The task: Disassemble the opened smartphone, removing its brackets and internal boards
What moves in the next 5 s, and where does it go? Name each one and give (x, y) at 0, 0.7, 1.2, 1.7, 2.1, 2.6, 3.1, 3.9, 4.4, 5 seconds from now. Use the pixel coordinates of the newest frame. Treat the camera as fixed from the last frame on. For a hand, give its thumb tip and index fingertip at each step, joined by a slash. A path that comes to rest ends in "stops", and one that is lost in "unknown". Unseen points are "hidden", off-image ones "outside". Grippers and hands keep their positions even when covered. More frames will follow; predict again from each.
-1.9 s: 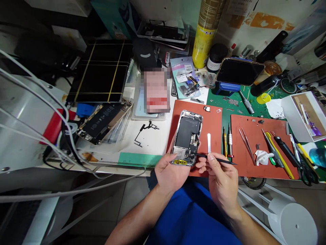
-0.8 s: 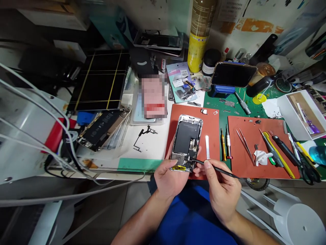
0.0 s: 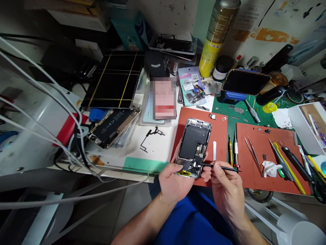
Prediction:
black spudger stick: (219, 167) (224, 171) (224, 172) (222, 170) (219, 165) (218, 164) (220, 165) (222, 171) (222, 169) (198, 200)
left hand: (183, 164)/(197, 143) (184, 169)/(194, 142) (186, 169)/(195, 143) (185, 167)/(195, 144) (183, 164)/(195, 145) (182, 163)/(193, 144) (182, 161)/(191, 140) (184, 163)/(196, 149) (183, 163)/(196, 145) (180, 164)/(182, 147)
right hand: (216, 165)/(212, 165) (218, 168)/(214, 166) (215, 168)/(212, 166) (215, 166)/(212, 163) (214, 163)/(211, 162) (213, 162)/(208, 161) (215, 163)/(212, 162) (212, 167)/(208, 165) (212, 166)/(209, 165) (192, 193)/(202, 179)

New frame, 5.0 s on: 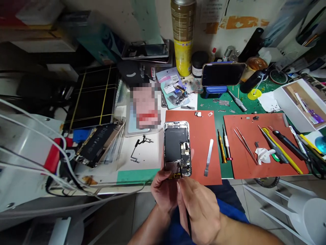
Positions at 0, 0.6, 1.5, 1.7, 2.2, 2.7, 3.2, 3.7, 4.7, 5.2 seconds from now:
opened smartphone chassis: (177, 148) (181, 151) (192, 164) (188, 168) (191, 176) (189, 175) (191, 173) stops
black spudger stick: (185, 204) (243, 176) (240, 172) (231, 182) (226, 199) (198, 193) (197, 190) (193, 184) (197, 188) (200, 181)
small phone component with yellow label: (175, 176) (175, 176) (173, 143) (177, 143) (185, 149) (185, 148) (187, 147) (185, 146) (187, 146) (188, 147)
left hand: (170, 169)/(170, 151) (168, 165)/(169, 140) (155, 157)/(182, 147) (168, 160)/(188, 147) (185, 165)/(189, 152) (184, 165)/(190, 156) (185, 164)/(189, 154) (185, 163)/(189, 155) (182, 160)/(187, 152) (185, 163)/(188, 152)
right hand: (183, 198)/(184, 183) (233, 174)/(224, 178) (221, 168)/(216, 176) (222, 179)/(215, 176) (226, 205)/(217, 201) (197, 189)/(184, 186) (196, 185)/(182, 181) (197, 190)/(183, 181) (196, 184)/(186, 182) (196, 166)/(193, 162)

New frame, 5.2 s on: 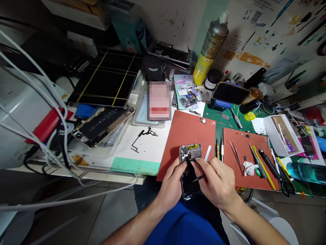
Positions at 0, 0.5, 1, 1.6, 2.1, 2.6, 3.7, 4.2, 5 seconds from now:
black spudger stick: (201, 178) (197, 180) hidden hidden (222, 168) (225, 157) (219, 145) (218, 142) (225, 154)
small phone component with yellow label: (192, 147) (193, 148) (192, 149) (194, 149) (201, 147) (204, 149) (199, 147) (200, 147) (221, 132)
right hand: (198, 164)/(197, 160) (193, 163)/(190, 155) (194, 163)/(190, 152) (192, 164)/(189, 156) (209, 153)/(206, 152) (209, 150)/(205, 152) (198, 148)/(199, 152) (200, 150)/(204, 153) (226, 142)/(219, 139)

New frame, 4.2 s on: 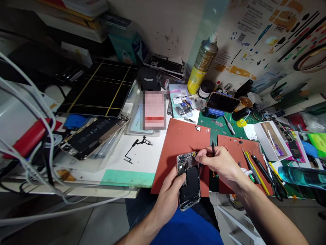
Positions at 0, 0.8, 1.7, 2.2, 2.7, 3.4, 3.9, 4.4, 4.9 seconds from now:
black spudger stick: (213, 150) (220, 161) hidden hidden hidden (242, 136) (240, 148) (237, 163) (234, 180)
small phone component with yellow label: (196, 156) (215, 140) hidden hidden hidden (215, 133) (198, 120) stops
left hand: (185, 172)/(186, 160) (183, 169)/(184, 159) (183, 169)/(178, 157) unknown
right hand: (195, 159)/(200, 161) (221, 150)/(214, 147) (260, 149)/(255, 144) (253, 148)/(249, 143) (255, 144)/(257, 143) (219, 136)/(218, 139) (201, 113)/(202, 116) (207, 123)/(212, 130) (235, 175)/(227, 178)

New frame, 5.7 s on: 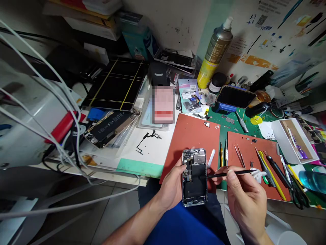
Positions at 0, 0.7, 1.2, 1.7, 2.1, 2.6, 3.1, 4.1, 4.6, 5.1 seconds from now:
black spudger stick: (230, 173) (211, 187) (209, 187) (207, 189) (198, 189) (198, 187) (201, 187) (198, 187) (203, 187) (196, 187)
left hand: (187, 163)/(192, 149) (182, 155)/(192, 146) (182, 156)/(191, 146) (181, 156)/(191, 146) (180, 156)/(189, 146) stops
right hand: (230, 174)/(226, 173) (206, 185)/(199, 175) (203, 183)/(196, 177) (201, 184)/(194, 176) (196, 185)/(190, 177) (194, 184)/(191, 173) (198, 183)/(191, 175) (195, 184)/(190, 173) (199, 183)/(191, 175) (194, 187)/(188, 177)

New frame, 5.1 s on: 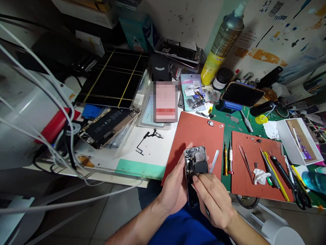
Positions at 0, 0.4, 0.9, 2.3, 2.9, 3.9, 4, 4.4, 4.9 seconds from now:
black spudger stick: (201, 191) (200, 190) (207, 191) (203, 194) (206, 194) (207, 198) (208, 196) (207, 189) (209, 196)
right hand: (199, 191)/(193, 181) (198, 190)/(195, 179) (203, 187)/(196, 181) (200, 189)/(194, 180) (203, 189)/(195, 182) (201, 191)/(198, 184) (203, 189)/(197, 183) (203, 184)/(196, 178) (203, 190)/(196, 184)

